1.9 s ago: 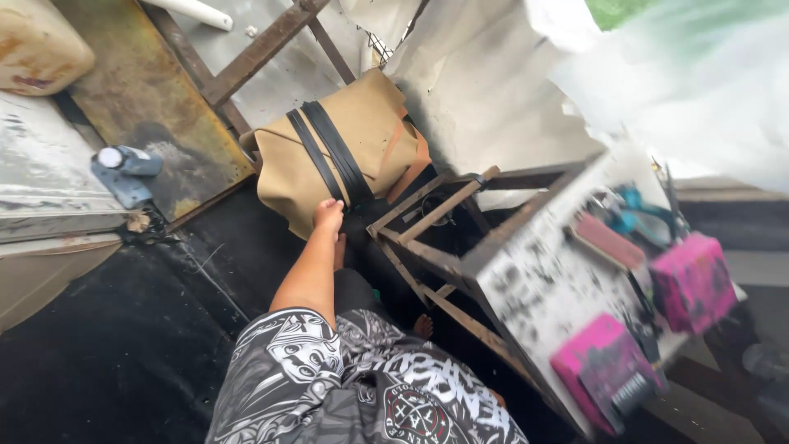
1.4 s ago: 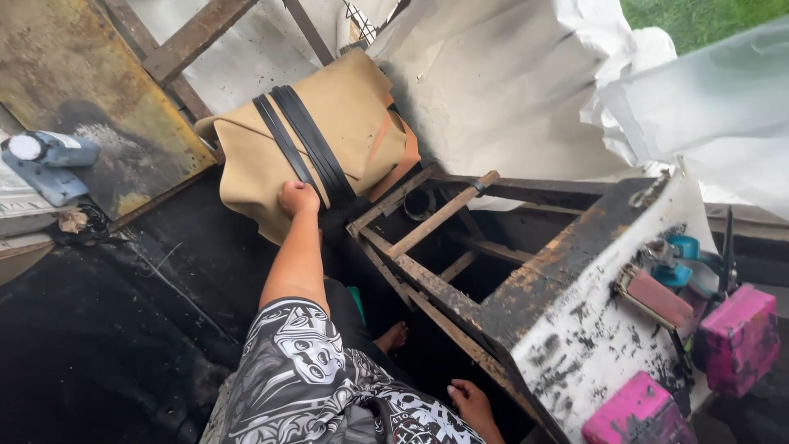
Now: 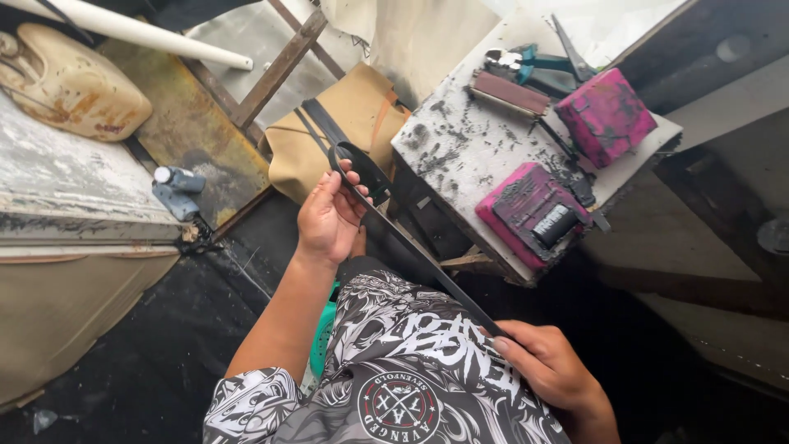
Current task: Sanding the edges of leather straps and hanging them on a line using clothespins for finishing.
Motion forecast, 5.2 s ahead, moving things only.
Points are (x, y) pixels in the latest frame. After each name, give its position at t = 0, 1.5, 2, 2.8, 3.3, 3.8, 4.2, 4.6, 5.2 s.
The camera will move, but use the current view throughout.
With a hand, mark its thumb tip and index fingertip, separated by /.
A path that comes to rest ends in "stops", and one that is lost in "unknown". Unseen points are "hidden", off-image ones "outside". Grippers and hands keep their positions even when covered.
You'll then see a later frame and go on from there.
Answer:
black leather strap: (413, 250) (388, 192) (369, 182) (388, 207) (386, 209) (393, 224) (411, 222) (418, 234) (425, 236)
reddish-brown sanding block: (509, 92) (509, 92) (509, 92) (509, 92) (509, 92) (513, 104) (488, 221) (459, 227) (452, 229)
left hand: (332, 175)/(349, 164) (319, 112)/(330, 96) (339, 132)/(345, 106) (394, 193)/(399, 167) (383, 203)/(377, 156) (388, 202)/(388, 167) (403, 218)/(406, 183) (418, 218)/(417, 181) (431, 233)/(429, 192)
right hand: (497, 342)/(480, 339) (551, 371)/(541, 363) (532, 362)/(527, 353) (615, 265)/(613, 249) (509, 126)/(519, 111) (508, 144)/(522, 102) (511, 240)/(488, 201) (463, 255)/(468, 210) (468, 238)/(466, 206)

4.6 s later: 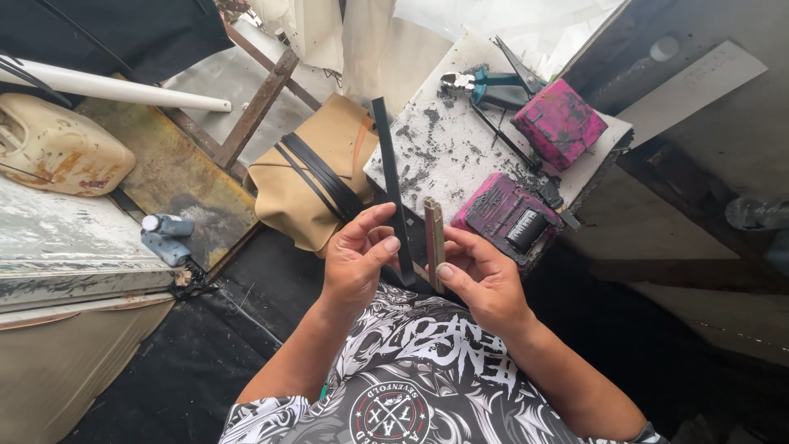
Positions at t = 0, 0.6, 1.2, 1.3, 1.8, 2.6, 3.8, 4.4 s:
black leather strap: (404, 253) (417, 253) (424, 252) (415, 243) (420, 247) (408, 248) (418, 266) (420, 276)
reddish-brown sanding block: (434, 244) (429, 247) (437, 250) (434, 267) (435, 247) (427, 273) (435, 243) (443, 227)
left hand: (395, 241)/(390, 206) (410, 253)/(404, 214) (422, 251)/(412, 217) (415, 243)/(404, 209) (419, 246)/(409, 211) (409, 257)/(401, 213) (414, 270)/(409, 216) (414, 286)/(415, 231)
right hand: (441, 271)/(441, 227) (445, 254)/(440, 223) (430, 271)/(440, 237) (429, 282)/(438, 247) (429, 271)/(442, 238) (423, 283)/(438, 250) (430, 263)/(445, 231) (429, 247)/(447, 216)

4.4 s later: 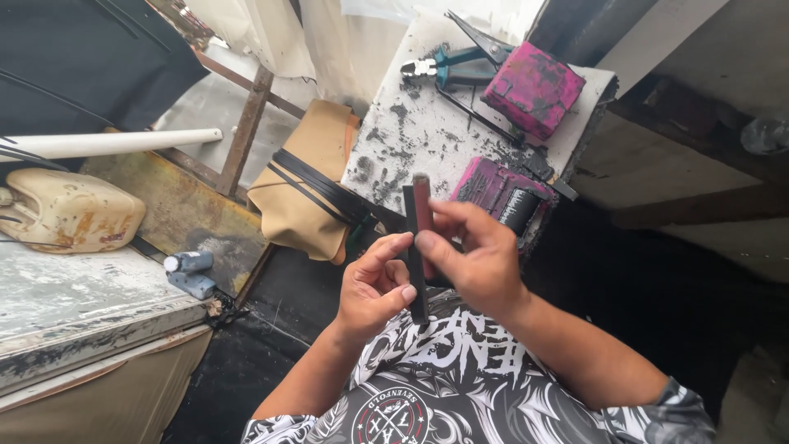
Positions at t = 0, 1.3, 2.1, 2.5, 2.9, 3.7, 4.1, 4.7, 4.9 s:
black leather strap: (417, 277) (388, 245) (408, 251) (404, 259) (395, 255) (395, 256) (389, 243) (388, 240) (397, 244)
reddish-brown sanding block: (424, 227) (432, 338) (428, 311) (424, 272) (412, 289) (410, 274) (406, 303) (408, 299) (414, 260)
left hand: (412, 288)/(403, 232) (359, 172)/(336, 121) (402, 259)/(392, 223) (403, 280)/(391, 231) (397, 280)/(385, 232) (397, 292)/(387, 241) (394, 284)/(382, 230) (395, 275)/(381, 219) (403, 278)/(390, 222)
right hand: (415, 250)/(426, 215) (439, 368)/(418, 322) (426, 335)/(422, 291) (422, 287)/(429, 236) (409, 307)/(414, 263) (404, 293)/(409, 255) (397, 318)/(404, 278) (404, 304)/(406, 265) (411, 273)/(416, 237)

